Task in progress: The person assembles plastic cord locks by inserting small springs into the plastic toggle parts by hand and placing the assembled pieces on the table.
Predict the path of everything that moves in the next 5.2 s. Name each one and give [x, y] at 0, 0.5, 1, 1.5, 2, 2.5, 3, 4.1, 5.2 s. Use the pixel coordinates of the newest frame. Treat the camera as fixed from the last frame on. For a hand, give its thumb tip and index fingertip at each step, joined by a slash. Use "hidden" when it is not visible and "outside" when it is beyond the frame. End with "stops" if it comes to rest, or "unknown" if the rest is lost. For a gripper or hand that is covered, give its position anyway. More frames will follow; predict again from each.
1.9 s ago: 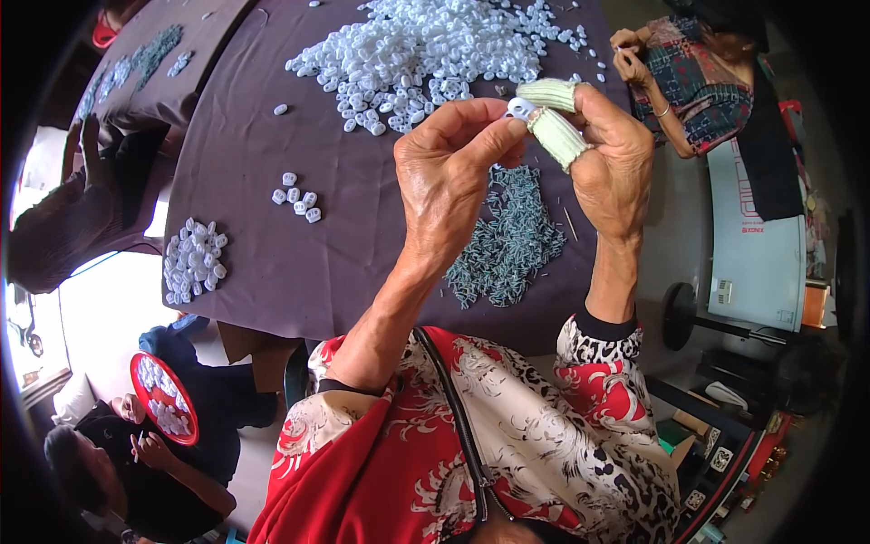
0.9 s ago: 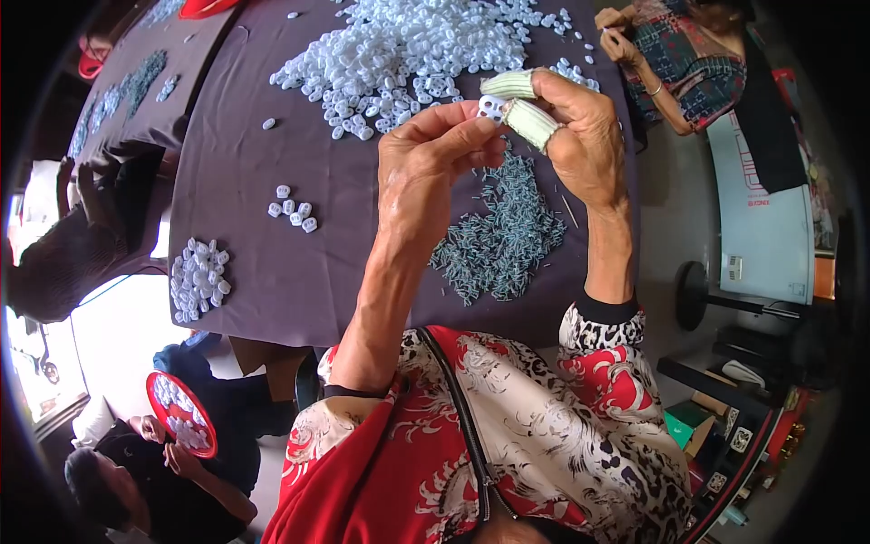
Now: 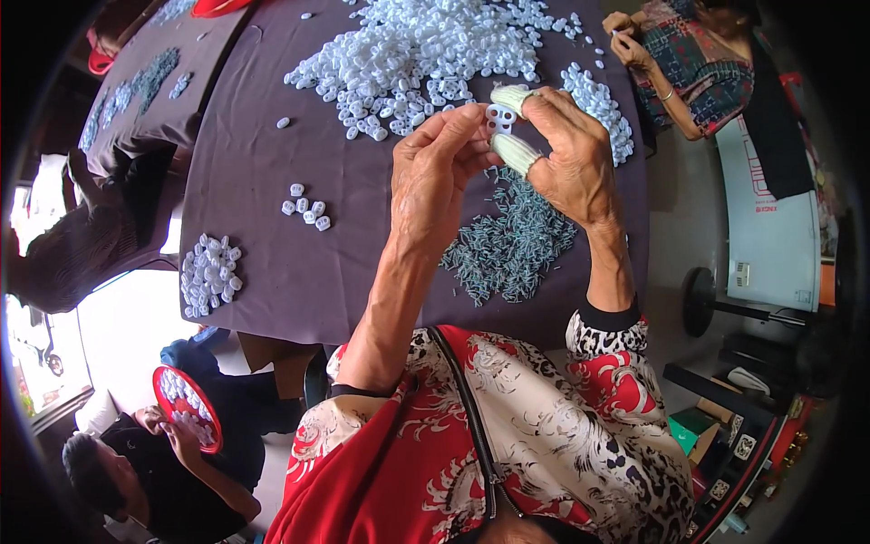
white oval cord lock housing: [500, 113] [503, 120] [499, 121] [498, 126] [502, 132] [505, 139] [507, 143] hidden hidden
left hand: [473, 111]/[487, 114] [482, 114]/[493, 121] [483, 121]/[492, 125] [481, 123]/[491, 127] [486, 129]/[494, 130] [489, 135]/[496, 136] [491, 138]/[501, 148] [498, 149]/[507, 158] [497, 151]/[506, 155]
right hand: [524, 139]/[509, 96] [525, 141]/[509, 103] [513, 144]/[507, 106] [519, 143]/[507, 116] [522, 144]/[509, 121] [524, 148]/[514, 131] [520, 153]/[518, 134] [532, 161]/[525, 152] [523, 162]/[518, 147]

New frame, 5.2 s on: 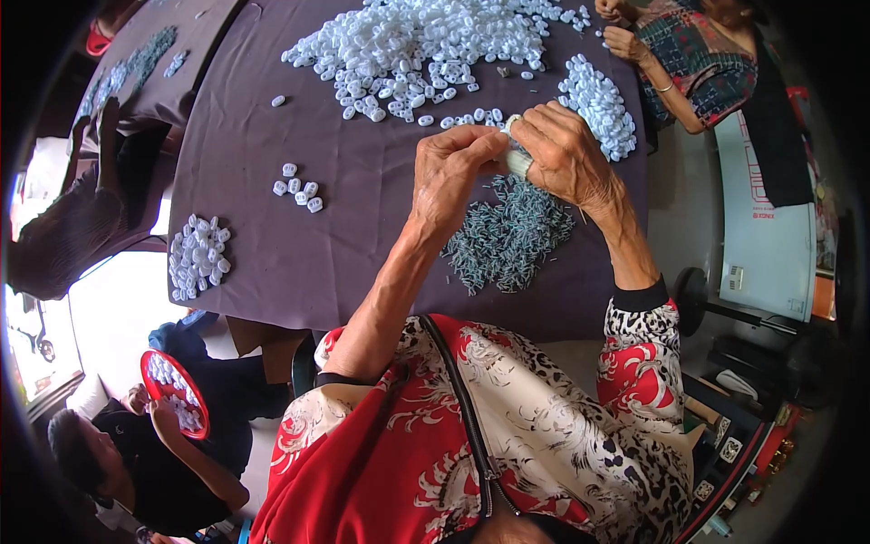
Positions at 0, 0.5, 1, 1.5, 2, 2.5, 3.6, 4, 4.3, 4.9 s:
white oval cord lock housing: hidden hidden [501, 109] [485, 105] [465, 106] [451, 108] [283, 211] stops
white cord lock plunger: hidden hidden hidden hidden hidden hidden hidden [475, 128] [481, 135] [431, 86]
left hand: [500, 136]/[508, 141] [502, 141]/[509, 145] [490, 117]/[503, 119] [489, 119]/[495, 122] [477, 113]/[489, 121] [458, 117]/[468, 126] [436, 148]/[433, 141] [472, 138]/[471, 132] [474, 143]/[475, 138] [421, 90]/[427, 86]
right hand: [526, 150]/[522, 133] [529, 152]/[528, 146] [529, 127]/[518, 109] [533, 113]/[513, 99] [525, 123]/[506, 110] [491, 155]/[477, 157] [465, 128]/[468, 125] [493, 129]/[477, 126] [503, 131]/[489, 126] [490, 149]/[490, 142]

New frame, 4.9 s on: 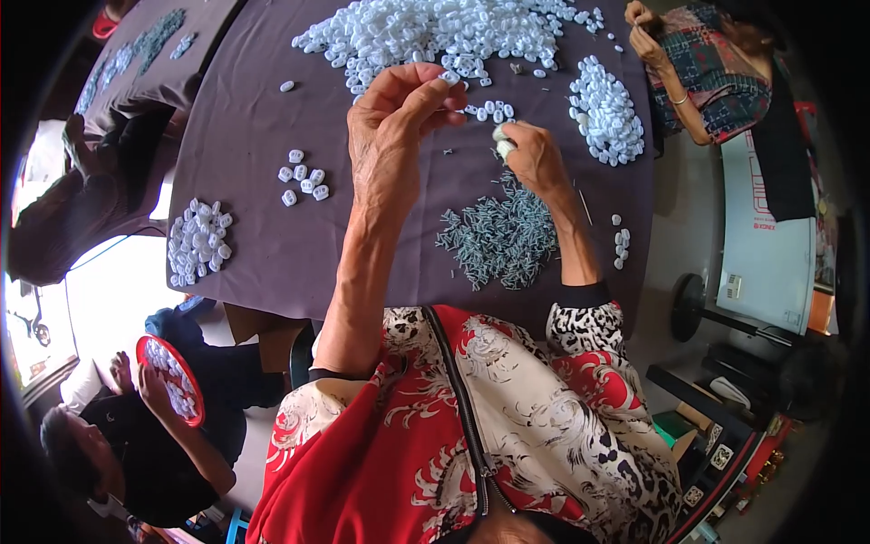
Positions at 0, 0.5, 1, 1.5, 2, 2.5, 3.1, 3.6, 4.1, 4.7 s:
white cord lock plunger: [450, 78] [462, 97] [453, 99] [457, 109] [496, 135] [485, 135] [479, 140] [482, 142] [484, 144] [480, 138]
white cord lock plunger: hidden [488, 157] [466, 136] stops
left hand: [440, 81]/[445, 77] [455, 100]/[457, 90] [452, 102]/[453, 95] [458, 111]/[458, 107] [491, 137]/[490, 132] [483, 135]/[484, 134] [478, 140]/[476, 139] [467, 154]/[464, 151] [479, 145]/[478, 144] [475, 139]/[475, 139]
right hand: [500, 145]/[500, 137] [499, 152]/[499, 148] [501, 152]/[498, 141] [501, 158]/[504, 155] [515, 149]/[511, 136] [511, 145]/[503, 133] [507, 153]/[502, 144] [508, 156]/[498, 152] [503, 155]/[499, 152] [507, 147]/[499, 144]

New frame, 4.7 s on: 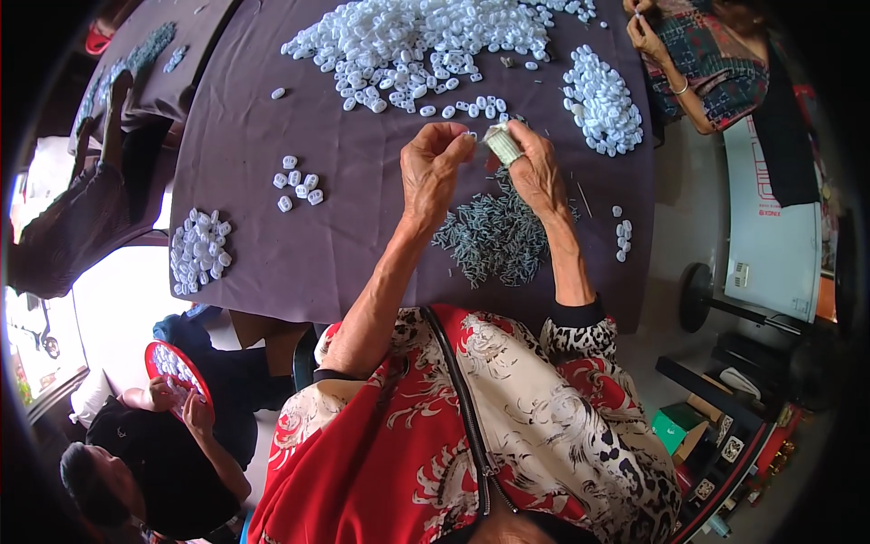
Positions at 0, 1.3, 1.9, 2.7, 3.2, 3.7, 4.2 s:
white cord lock plunger: [472, 135] [471, 138] [471, 137] [446, 162] stops
left hand: [467, 136]/[467, 136] [469, 139]/[468, 137] [470, 139]/[469, 138] [454, 163]/[450, 151] [472, 154]/[468, 153] [469, 146]/[474, 153] [470, 145]/[477, 157]

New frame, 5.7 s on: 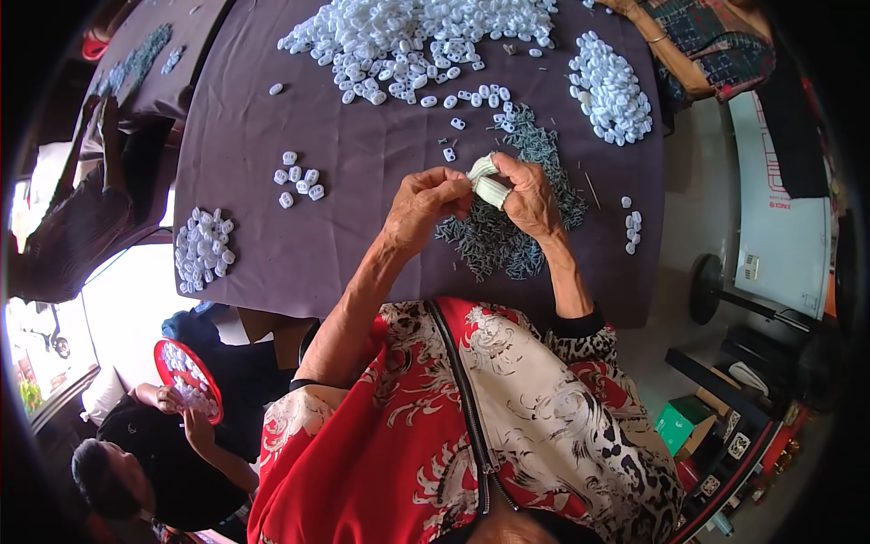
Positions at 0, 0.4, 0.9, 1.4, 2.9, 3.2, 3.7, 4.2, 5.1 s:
white cord lock plunger: [449, 154] [459, 133] [479, 95] [514, 84] [491, 86] [420, 70] [394, 73] [405, 75] [510, 74]
white oval cord lock housing: [450, 102] [450, 102] [450, 102] [450, 102] [450, 102] [450, 102] [450, 102] [459, 92] [546, 67]
small metal spring: [469, 177] [478, 160] [494, 128] [523, 73] [500, 77] hidden hidden hidden [519, 67]
left hand: [462, 178]/[466, 185] [450, 158]/[442, 152] [471, 99]/[473, 91] [516, 95]/[513, 80] [492, 92]/[491, 83] [428, 76]/[429, 72] [382, 75]/[387, 73] [398, 75]/[403, 77] [512, 76]/[511, 73]
right hand: [495, 182]/[480, 171] [494, 173]/[487, 165] [539, 99]/[516, 89] [560, 72]/[537, 56] [539, 79]/[508, 59] [526, 69]/[509, 57] [470, 98]/[456, 90] [470, 89]/[456, 83] [571, 78]/[544, 39]

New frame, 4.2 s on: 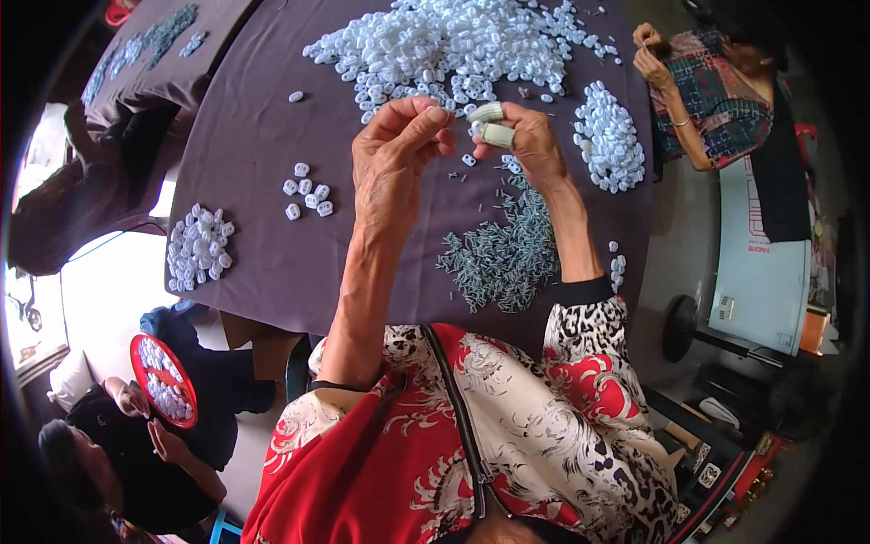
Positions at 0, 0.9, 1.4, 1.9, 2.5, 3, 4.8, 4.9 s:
white cord lock plunger: [443, 110] [548, 133] [554, 141] [553, 139] [551, 136] [546, 136] stops
white oval cord lock housing: [477, 129] [576, 129] [589, 125] [580, 122] [576, 120] [568, 121] [561, 124] [561, 124]
left hand: [436, 108]/[440, 110] [551, 135]/[548, 130] [564, 148]/[561, 142] [562, 143]/[558, 141] [560, 141]/[558, 141] [555, 143]/[550, 139] [558, 142]/[549, 128] [558, 142]/[550, 128]
right hand: [489, 128]/[476, 120] [596, 141]/[579, 103] [611, 138]/[598, 103] [608, 131]/[590, 100] [605, 127]/[587, 98] [604, 129]/[578, 102] [594, 144]/[573, 105] [591, 142]/[574, 105]

